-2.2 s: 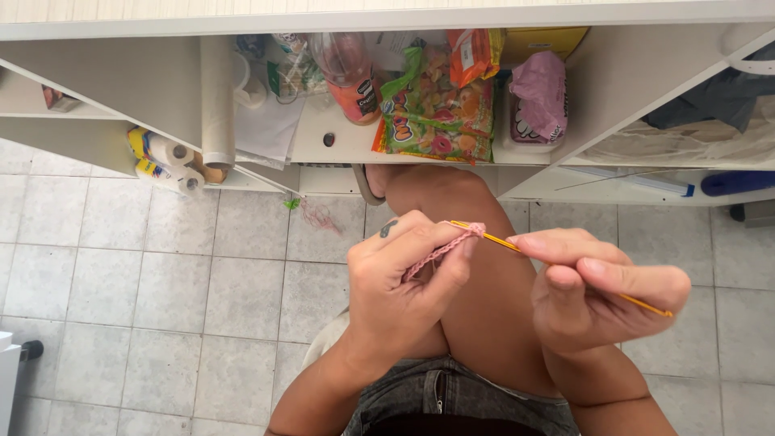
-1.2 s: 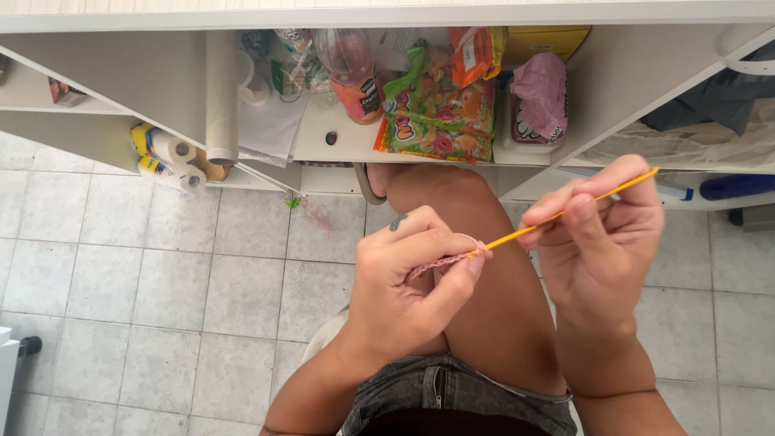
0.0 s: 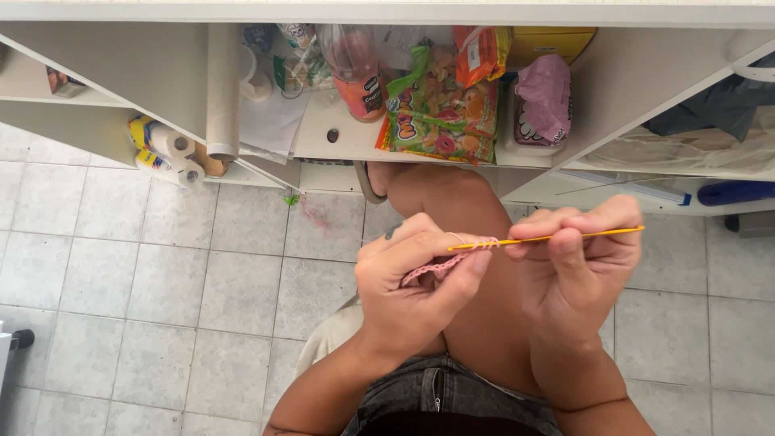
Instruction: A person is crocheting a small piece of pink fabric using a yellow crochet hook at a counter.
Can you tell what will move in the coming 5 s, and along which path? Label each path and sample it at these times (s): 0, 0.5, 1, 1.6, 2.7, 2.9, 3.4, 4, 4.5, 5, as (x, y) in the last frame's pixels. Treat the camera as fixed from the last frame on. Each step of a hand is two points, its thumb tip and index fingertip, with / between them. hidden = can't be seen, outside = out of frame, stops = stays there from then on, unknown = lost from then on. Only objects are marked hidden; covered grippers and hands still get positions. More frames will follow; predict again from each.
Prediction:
yellow crochet hook: (545, 239) (583, 256) (564, 244) (522, 316) (555, 244) (536, 232) (523, 304) (547, 219) (572, 286) (483, 287)
pink crochet piece: (446, 263) (432, 284) (434, 285) (446, 263) (419, 290) (424, 282) (446, 255) (448, 263) (450, 254) (442, 251)
left hand: (486, 247)/(483, 243) (479, 285)/(473, 291) (480, 282)/(479, 290) (462, 240)/(457, 239) (462, 302)/(458, 302) (473, 274)/(465, 278) (463, 254)/(463, 243) (470, 270)/(475, 257) (469, 253)/(474, 246) (460, 246)/(464, 242)
right hand: (568, 236)/(575, 228) (608, 259)/(627, 241) (588, 235)/(596, 224) (524, 337)/(564, 352) (575, 234)/(579, 228) (557, 219)/(560, 219) (513, 322)/(545, 317) (567, 208)/(571, 194) (574, 296)/(627, 288) (480, 310)/(513, 324)

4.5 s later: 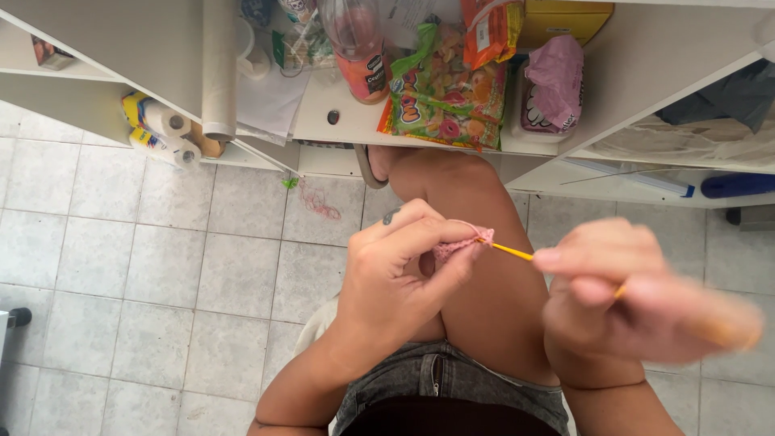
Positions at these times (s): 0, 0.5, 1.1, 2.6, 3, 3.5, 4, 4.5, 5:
yellow crochet hook: (593, 281) (496, 279) (591, 241) (567, 245) (583, 250) (546, 229) (528, 270) (567, 244) (552, 226)
pink crochet piece: (460, 243) (451, 240) (442, 246) (445, 267) (429, 274) (434, 268) (437, 267) (425, 282) (435, 262)
left hand: (481, 243)/(487, 235) (471, 236)/(475, 232) (471, 248)/(472, 244) (489, 265)/(484, 262) (470, 290)/(468, 289) (475, 249)/(475, 238) (475, 258)/(473, 242) (463, 300)/(466, 301) (469, 257)/(477, 253)
right hand: (594, 291)/(655, 285) (492, 303)/(527, 319) (613, 241)/(636, 232) (595, 246)/(605, 235) (608, 251)/(620, 236) (577, 220)/(582, 223) (545, 285)/(567, 277) (598, 238)/(599, 227) (579, 216)/(588, 217)

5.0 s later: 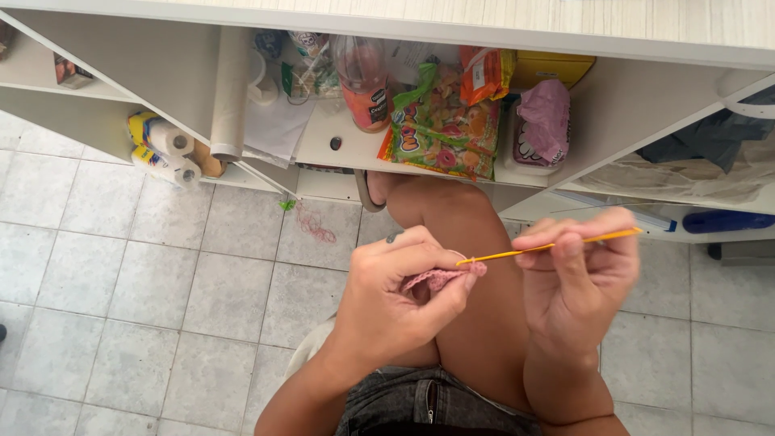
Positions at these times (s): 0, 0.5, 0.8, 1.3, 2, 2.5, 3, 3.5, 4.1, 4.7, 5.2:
yellow crochet hook: (546, 247) (512, 286) (543, 242) (506, 281) (575, 235) (534, 311) (545, 251) (547, 238) (527, 262) (565, 252) (566, 258)
pink crochet piece: (441, 277) (448, 264) (450, 266) (453, 259) (449, 265) (445, 254) (445, 256) (450, 266) (445, 260) (445, 287) (437, 289)
left hand: (472, 274)/(479, 269) (477, 265)/(481, 251) (478, 272)/(482, 260) (468, 251)/(479, 233) (480, 266)/(484, 259) (469, 248)/(480, 239) (476, 255)/(480, 240) (481, 263)/(480, 244) (475, 264)/(465, 230) (476, 288)/(474, 289) (469, 304)/(465, 304)
right hand: (570, 238)/(578, 240) (516, 298)/(538, 294) (566, 234)/(571, 234) (507, 293)/(529, 294) (599, 228)/(607, 221) (530, 324)/(567, 337) (564, 254)/(582, 247) (568, 227)/(577, 230) (547, 271)/(574, 263) (590, 248)/(600, 236) (586, 255)/(598, 243)

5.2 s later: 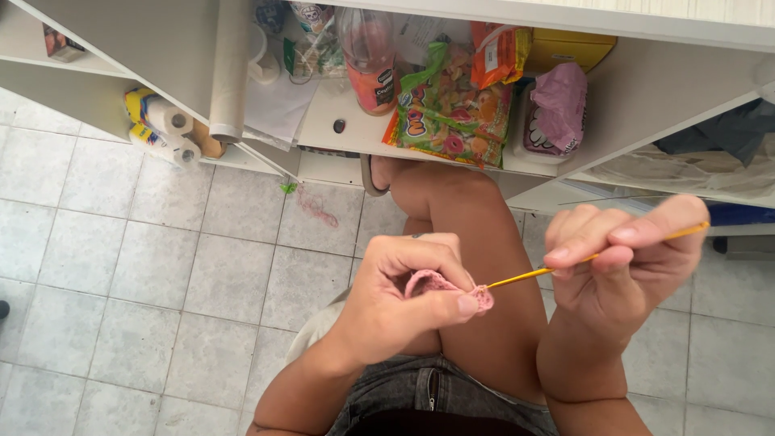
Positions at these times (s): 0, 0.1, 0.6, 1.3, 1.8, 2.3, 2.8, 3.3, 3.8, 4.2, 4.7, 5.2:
yellow crochet hook: (591, 258) (575, 247) (565, 307) (576, 254) (581, 247) (579, 249) (548, 261) (588, 231) (539, 316) (517, 266) (574, 266) (557, 238)
pink crochet piece: (449, 287) (453, 284) (466, 253) (455, 278) (453, 281) (458, 263) (470, 261) (465, 261) (461, 247) (460, 252) (454, 249) (461, 263)
left hand: (484, 304)/(479, 304) (494, 290)/(489, 292) (479, 236)/(486, 225) (497, 277)/(494, 278) (492, 297)/(491, 296) (494, 262)/(493, 249) (496, 268)/(505, 255) (491, 261)/(502, 258) (485, 242)/(491, 227) (481, 241)/(487, 228) (481, 245)/(486, 238) (494, 258)/(499, 251)
right hand: (615, 257)/(627, 243) (601, 239)/(607, 229) (569, 314)/(598, 317) (604, 253)/(612, 242) (608, 239)/(611, 232) (601, 238)/(621, 245) (565, 275)/(595, 266) (615, 220)/(635, 213) (539, 324)/(579, 343) (520, 284)/(547, 280) (597, 270)/(627, 270) (581, 228)/(594, 232)

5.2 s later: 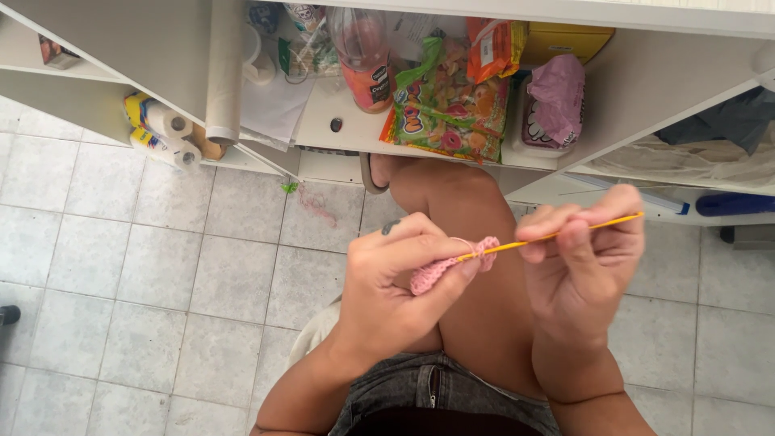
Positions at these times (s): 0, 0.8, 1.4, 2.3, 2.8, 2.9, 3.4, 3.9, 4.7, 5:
yellow crochet hook: (549, 236) (533, 262) (577, 265) (508, 301) (556, 259) (560, 258) (524, 231) (515, 209) (516, 195) (518, 195)
pink crochet piece: (451, 264) (448, 277) (440, 296) (450, 273) (439, 292) (434, 296) (445, 270) (466, 256) (448, 246) (462, 242)
left hand: (483, 259)/(488, 252) (482, 265)/(477, 238) (472, 308)/(471, 312) (462, 238)/(466, 231) (468, 304)/(472, 296) (464, 312)/(462, 308) (475, 270)/(481, 266) (459, 241)/(467, 264) (445, 229)/(461, 253) (458, 231)/(468, 256)
right hand: (571, 226)/(586, 230) (558, 266)/(575, 259) (599, 263)/(615, 251) (511, 326)/(544, 331) (585, 258)/(591, 245) (589, 255)/(593, 243) (546, 216)/(556, 223) (489, 257)/(487, 243) (464, 253)/(485, 228) (469, 234)/(473, 223)

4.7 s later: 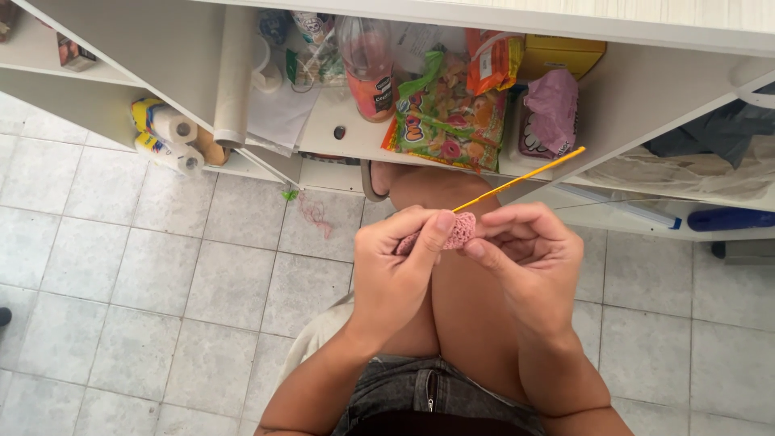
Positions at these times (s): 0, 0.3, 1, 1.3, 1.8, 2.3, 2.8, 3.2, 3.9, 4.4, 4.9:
yellow crochet hook: (515, 182) (516, 181) (512, 180) (503, 165) (503, 162) (509, 162) (514, 170) (512, 167) (545, 209) (507, 253) (543, 199)
pink crochet piece: (451, 233) (463, 229) (469, 227) (455, 218) (455, 219) (454, 220) (457, 225) (455, 223) (444, 239) (447, 255) (455, 249)
left hand: (448, 214)/(463, 236) (460, 215)/(469, 240) (461, 214)/(469, 238) (453, 201)/(465, 218) (453, 203)/(465, 212) (451, 206)/(464, 212) (455, 210)/(469, 216) (451, 210)/(467, 215) (482, 241)/(479, 230) (475, 243)/(479, 231) (482, 250)/(490, 245)
right hand: (465, 242)/(485, 219) (469, 224)/(473, 215) (486, 216)/(476, 211) (466, 226)/(483, 210) (466, 216)/(468, 204) (485, 214)/(495, 201) (475, 214)/(470, 204) (467, 234)/(487, 205) (521, 208)/(541, 198) (480, 240)/(498, 249) (534, 202)/(554, 171)

